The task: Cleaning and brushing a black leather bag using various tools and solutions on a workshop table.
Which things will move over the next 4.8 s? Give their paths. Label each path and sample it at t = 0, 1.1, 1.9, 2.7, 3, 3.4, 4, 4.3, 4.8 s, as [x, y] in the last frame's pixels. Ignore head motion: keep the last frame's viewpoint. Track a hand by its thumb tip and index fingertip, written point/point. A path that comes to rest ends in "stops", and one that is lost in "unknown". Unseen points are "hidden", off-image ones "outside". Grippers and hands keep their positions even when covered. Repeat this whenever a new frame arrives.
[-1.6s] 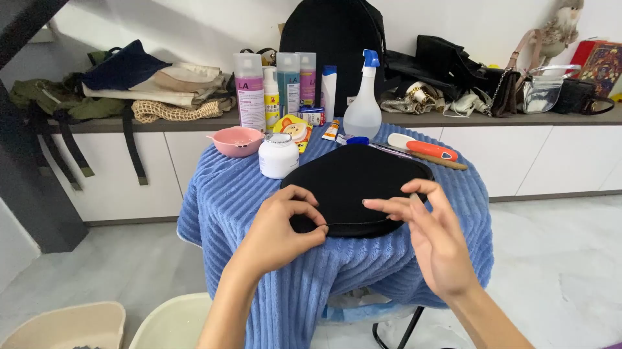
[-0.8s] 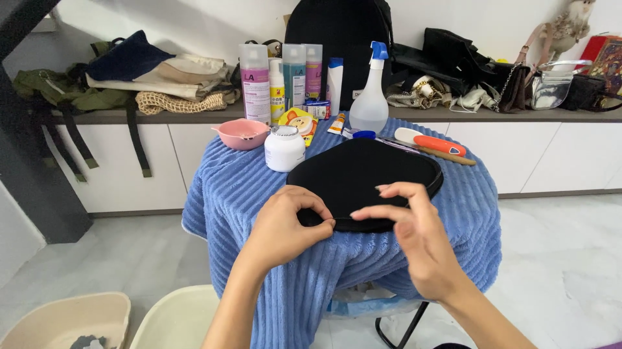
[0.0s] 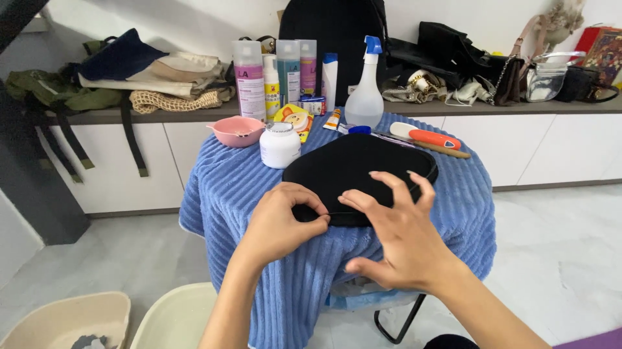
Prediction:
black zippered pouch: [359, 178] [348, 183] [341, 181] [352, 180] [355, 180] [361, 174] [376, 178] stops
left hand: [325, 222]/[327, 220] [320, 217]/[323, 218] [316, 218]/[320, 219] [318, 218]/[322, 219] [322, 218]/[323, 215] [317, 209]/[318, 205] [347, 214]/[342, 209] [346, 218]/[348, 210] [348, 217]/[343, 212]
right hand: [346, 270]/[344, 198] [259, 97]/[261, 105] [260, 72]/[262, 88] [291, 128]/[290, 101] [329, 145]/[331, 132] [386, 180]/[395, 158] [362, 246]/[402, 207] [361, 249]/[387, 193] [363, 242]/[387, 186]

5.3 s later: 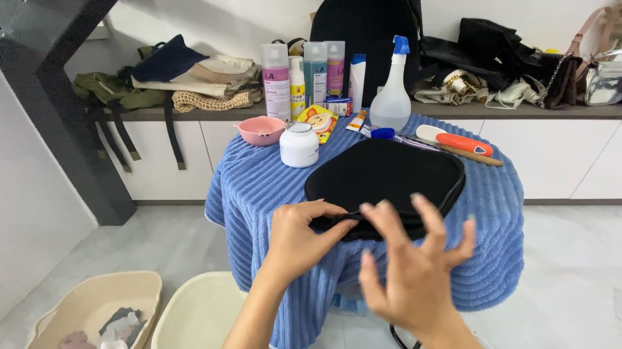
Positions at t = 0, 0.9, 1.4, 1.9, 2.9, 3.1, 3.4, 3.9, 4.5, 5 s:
left hand: [353, 221]/[349, 215] [352, 221]/[349, 217] [354, 220]/[351, 216] [355, 221]/[351, 218] [354, 221]/[351, 218] [352, 218]/[349, 215] [351, 210]/[346, 210] [351, 209]/[343, 210] [351, 209]/[345, 211] [327, 207]/[347, 206]
right hand: [368, 254]/[370, 209] [404, 194]/[417, 163] [363, 207]/[368, 166] [362, 207]/[352, 150] [410, 171]/[409, 142] [443, 176]/[445, 161] [399, 268]/[415, 220] [338, 287]/[375, 235] [348, 286]/[381, 239] [424, 252]/[439, 246]

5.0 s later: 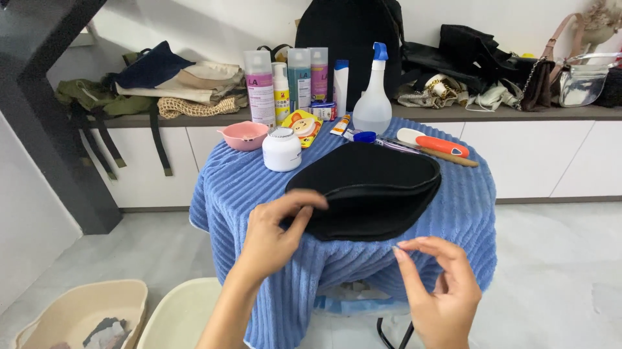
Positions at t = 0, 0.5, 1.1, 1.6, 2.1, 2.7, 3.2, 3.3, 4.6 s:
black zippered pouch: [363, 188] [360, 184] [353, 184] [351, 182] [357, 180] [364, 183] [370, 180] [376, 180] [424, 148]
left hand: [306, 210]/[325, 208] [320, 212]/[325, 213] [318, 211]/[322, 211] [316, 209]/[324, 209] [316, 208]/[325, 210] [317, 207]/[321, 212] [323, 215]/[325, 220] [327, 229]/[326, 215] [440, 139]/[442, 139]
right hand: [399, 251]/[413, 244] [369, 237]/[389, 214] [335, 223]/[343, 204] [325, 220]/[325, 193] [339, 204]/[346, 196] [355, 261]/[362, 211] [412, 188]/[427, 170] [448, 156]/[451, 143] [482, 143]/[454, 147]

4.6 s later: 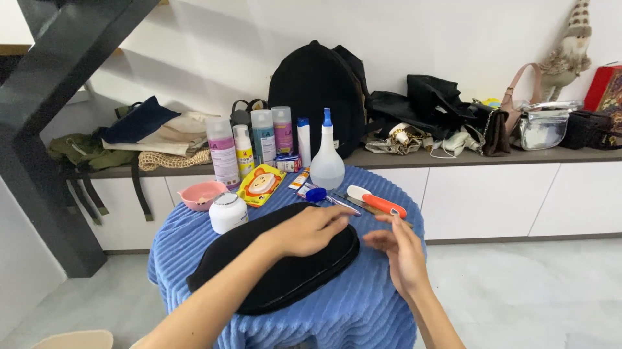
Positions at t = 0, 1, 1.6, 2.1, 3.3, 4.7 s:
left hand: [346, 220]/[358, 214] [307, 167]/[307, 163] [361, 201]/[348, 167] [316, 199]/[332, 198] [312, 182]/[363, 170] [336, 221]/[333, 225]
right hand: [396, 218]/[375, 218] [322, 302]/[314, 258] [367, 245]/[346, 215] [366, 253]/[379, 242] [321, 280]/[341, 234] [362, 229]/[348, 228]

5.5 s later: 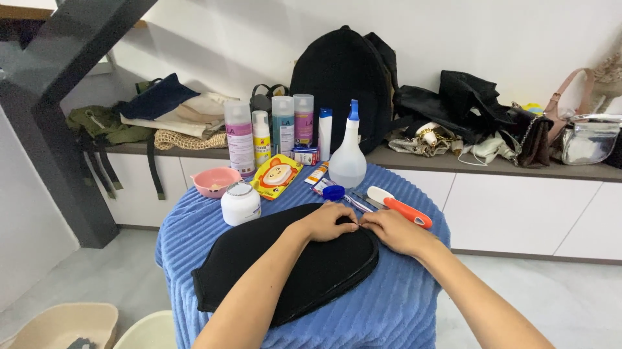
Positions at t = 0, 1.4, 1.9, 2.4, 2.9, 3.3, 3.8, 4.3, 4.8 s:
black zippered pouch: [288, 262] [290, 266] [289, 265] [289, 265] [292, 267] [291, 276] [290, 269] [315, 275] [308, 272]
left hand: [360, 228]/[358, 227] [358, 229]/[357, 228] [357, 229]/[356, 228] [358, 230]/[357, 228] [361, 237]/[362, 228] [323, 242]/[332, 230] [332, 210]/[333, 204] [377, 216]/[377, 211] [368, 211]/[370, 217]
right hand: [365, 225]/[357, 227] [399, 251]/[384, 250] [382, 236]/[369, 235] [392, 243]/[387, 249] [372, 229]/[366, 229] [339, 221]/[323, 225] [389, 239]/[376, 240] [393, 219]/[382, 217] [398, 250]/[382, 245]

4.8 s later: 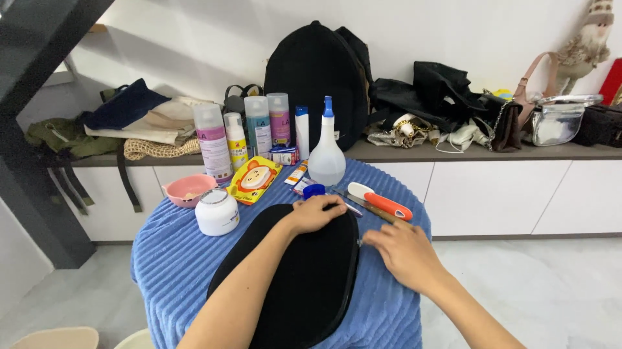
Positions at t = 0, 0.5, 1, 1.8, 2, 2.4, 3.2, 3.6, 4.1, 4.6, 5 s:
left hand: [344, 206]/[347, 213] [338, 205]/[340, 211] [339, 205]/[341, 210] [338, 206]/[340, 209] [337, 206]/[338, 209] [337, 205]/[338, 209] [335, 207]/[337, 213] [333, 204]/[336, 208] [330, 201]/[333, 204] stops
right hand: [376, 243]/[361, 239] [360, 230]/[355, 231] [360, 211]/[365, 218] [370, 220]/[368, 229] [357, 202]/[352, 208] [374, 261]/[354, 263] [373, 265]/[372, 274] [363, 221]/[352, 225] [366, 251]/[349, 257] [360, 214]/[350, 216] [365, 253]/[347, 257]

